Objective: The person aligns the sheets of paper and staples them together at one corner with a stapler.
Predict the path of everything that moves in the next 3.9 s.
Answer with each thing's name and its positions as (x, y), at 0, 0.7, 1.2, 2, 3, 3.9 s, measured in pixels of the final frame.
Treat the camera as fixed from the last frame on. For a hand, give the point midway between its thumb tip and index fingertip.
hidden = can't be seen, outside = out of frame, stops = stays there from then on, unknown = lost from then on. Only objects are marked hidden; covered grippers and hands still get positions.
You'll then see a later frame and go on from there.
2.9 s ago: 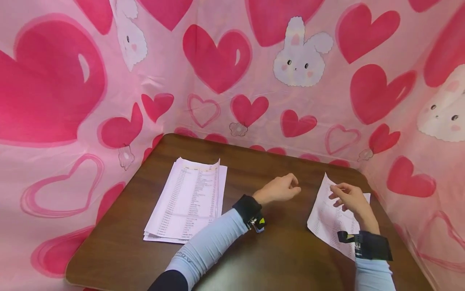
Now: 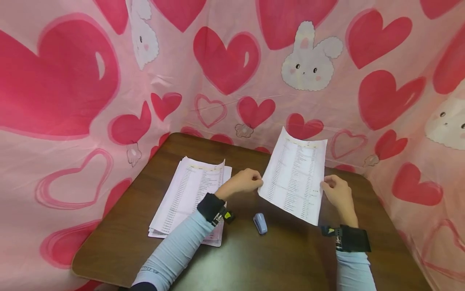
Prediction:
single printed sheet: (294, 176) (233, 174) (206, 184) (198, 197) hidden hidden
left hand: (259, 186) (196, 188) (169, 204) (159, 217) (174, 178) unknown
right hand: (322, 181) (260, 174) (233, 182) (222, 191) (223, 182) unknown

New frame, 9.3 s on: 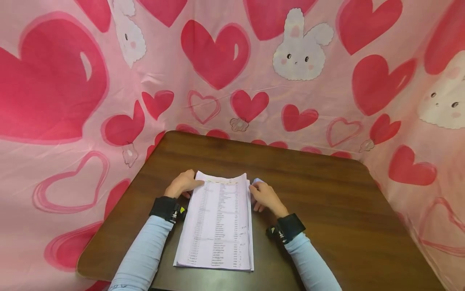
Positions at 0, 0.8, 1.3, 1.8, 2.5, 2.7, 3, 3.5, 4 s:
stack of printed sheets: (218, 221) (220, 218) (223, 220) (228, 223) stops
left hand: (196, 184) (201, 179) (207, 181) (225, 164) (257, 181) (258, 183) (257, 185) (255, 186) unknown
right hand: (246, 191) (248, 191) (251, 197) (261, 185) (259, 183) (258, 184) stops

